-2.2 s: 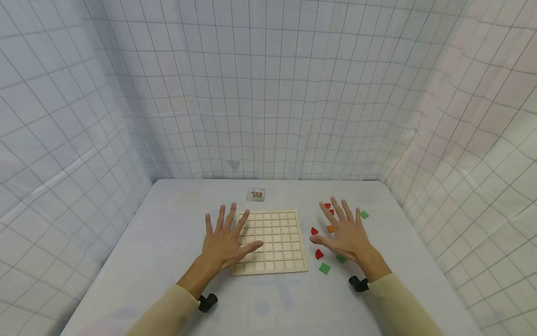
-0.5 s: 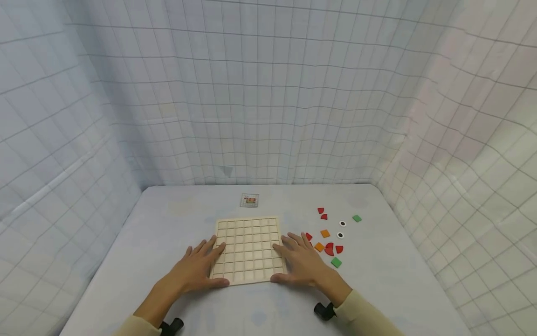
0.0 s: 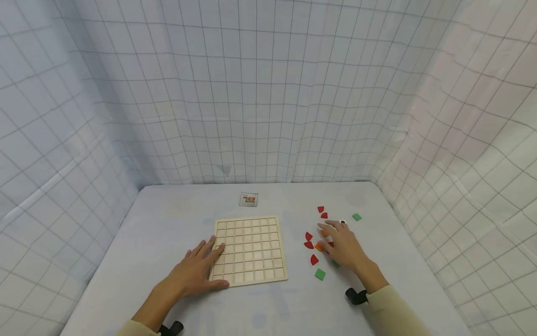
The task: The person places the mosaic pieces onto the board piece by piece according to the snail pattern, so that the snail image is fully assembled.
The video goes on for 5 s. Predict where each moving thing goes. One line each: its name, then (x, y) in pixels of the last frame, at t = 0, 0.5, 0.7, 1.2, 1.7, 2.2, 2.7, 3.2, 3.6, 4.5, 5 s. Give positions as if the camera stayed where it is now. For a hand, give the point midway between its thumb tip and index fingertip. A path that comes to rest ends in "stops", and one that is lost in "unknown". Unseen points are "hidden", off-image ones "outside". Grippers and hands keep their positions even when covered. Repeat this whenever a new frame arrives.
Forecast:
white eye tile with black dot: (341, 234) (341, 234) (341, 234) (341, 234) (337, 231) (314, 227) (278, 228) (252, 231) (241, 232) stops
right hand: (309, 235) (327, 233) (329, 232) (331, 234) (326, 232) (303, 230) (267, 229) (242, 231) (230, 233) (230, 232) (243, 230)

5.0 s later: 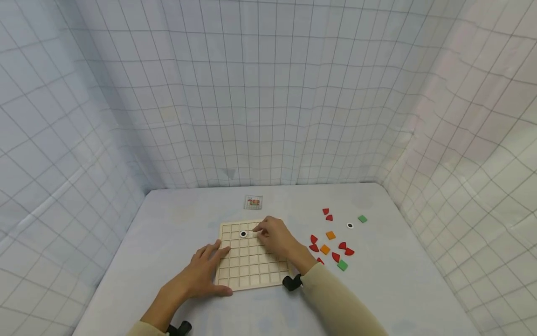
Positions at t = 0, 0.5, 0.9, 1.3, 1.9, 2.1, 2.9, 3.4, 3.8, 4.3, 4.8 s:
white eye tile with black dot: (350, 225) (350, 225) (350, 225) (350, 225) (351, 225) (350, 226) (349, 227) (345, 226) (335, 225) (311, 227) (287, 230)
right hand: (247, 233) (279, 231) (306, 229) (331, 225) (340, 227) (340, 227) (340, 228) (334, 227) (324, 226) (301, 228) (277, 231)

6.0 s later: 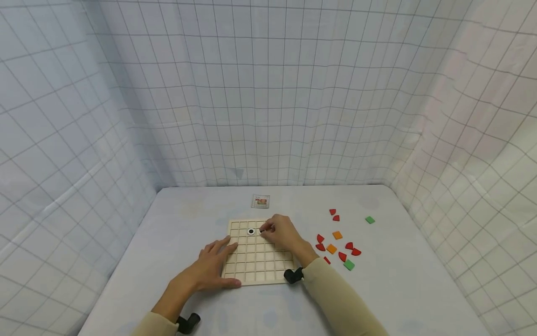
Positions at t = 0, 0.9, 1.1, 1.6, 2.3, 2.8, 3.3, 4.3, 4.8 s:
red quarter-circle tile: (320, 238) (320, 238) (320, 238) (320, 238) (320, 238) (320, 238) (319, 238) (309, 231) (283, 232)
right hand: (253, 231) (252, 230) (252, 230) (262, 229) (297, 229) (310, 237) (309, 239) (300, 232) (274, 231)

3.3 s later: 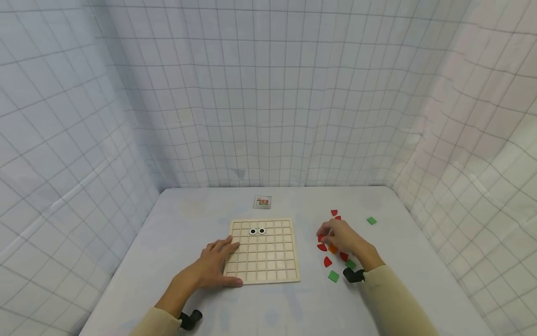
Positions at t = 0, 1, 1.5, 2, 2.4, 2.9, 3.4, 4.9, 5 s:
red quarter-circle tile: (321, 238) (311, 231) (285, 232) (259, 235) (252, 237) stops
right hand: (310, 239) (301, 232) (276, 231) (251, 233) (244, 234) (244, 235) (244, 236) (263, 239) (268, 240)

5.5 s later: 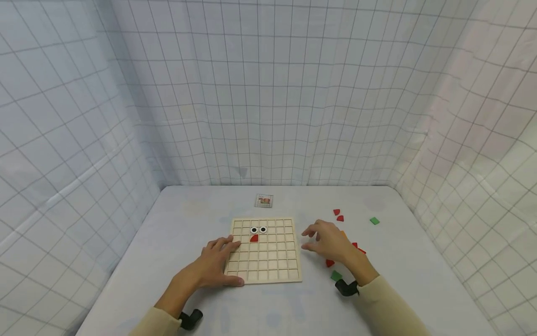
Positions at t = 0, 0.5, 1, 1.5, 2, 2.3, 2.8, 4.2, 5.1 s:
red quarter-circle tile: (325, 246) (325, 246) (324, 246) (323, 246) (321, 242) (318, 239) (307, 234) (266, 236) (263, 237)
right hand: (294, 243) (311, 247) (313, 250) (313, 250) (311, 243) (308, 239) (298, 233) (258, 235) (254, 234)

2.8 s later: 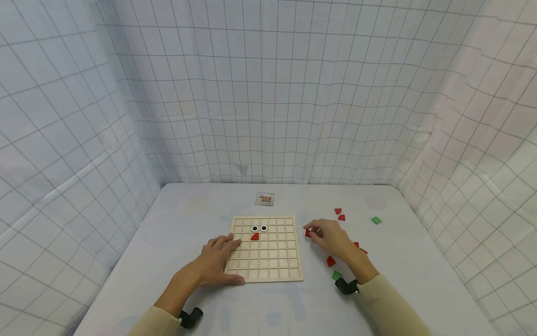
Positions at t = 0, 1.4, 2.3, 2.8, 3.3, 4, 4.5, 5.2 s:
red quarter-circle tile: (308, 233) (267, 234) stops
right hand: (298, 232) (259, 233) (255, 233) (254, 235) (257, 238) (280, 243) (316, 251) (326, 276)

